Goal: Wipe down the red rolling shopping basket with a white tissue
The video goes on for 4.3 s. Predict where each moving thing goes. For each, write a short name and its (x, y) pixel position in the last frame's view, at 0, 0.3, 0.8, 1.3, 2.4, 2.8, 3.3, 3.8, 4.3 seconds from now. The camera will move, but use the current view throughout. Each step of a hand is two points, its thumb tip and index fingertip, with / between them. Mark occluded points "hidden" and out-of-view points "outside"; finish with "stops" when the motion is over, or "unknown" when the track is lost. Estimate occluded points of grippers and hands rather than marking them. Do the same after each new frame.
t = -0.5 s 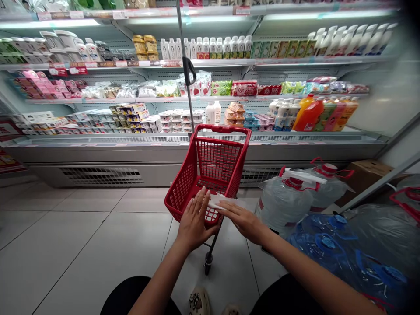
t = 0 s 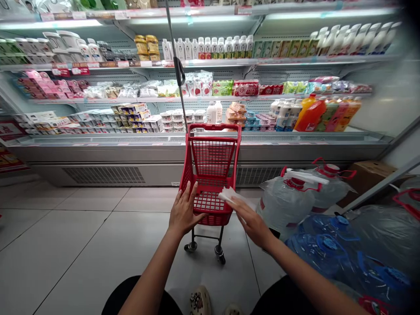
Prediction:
white tissue: (230, 196) (235, 192) (232, 197) (221, 204) (237, 208) (247, 197) (253, 184) (220, 181) (235, 179)
left hand: (209, 212)/(198, 184) (214, 210)/(204, 185) (214, 210)/(210, 188) (212, 211)/(205, 189) (231, 221)/(229, 193) (216, 206)/(214, 181) (201, 191)/(198, 170) (201, 192)/(202, 174) (191, 187)/(190, 172)
right hand: (238, 213)/(227, 200) (241, 210)/(231, 195) (245, 215)/(229, 200) (225, 223)/(211, 204) (245, 230)/(231, 214) (254, 221)/(246, 201) (258, 203)/(251, 185) (223, 200)/(213, 179) (240, 196)/(234, 179)

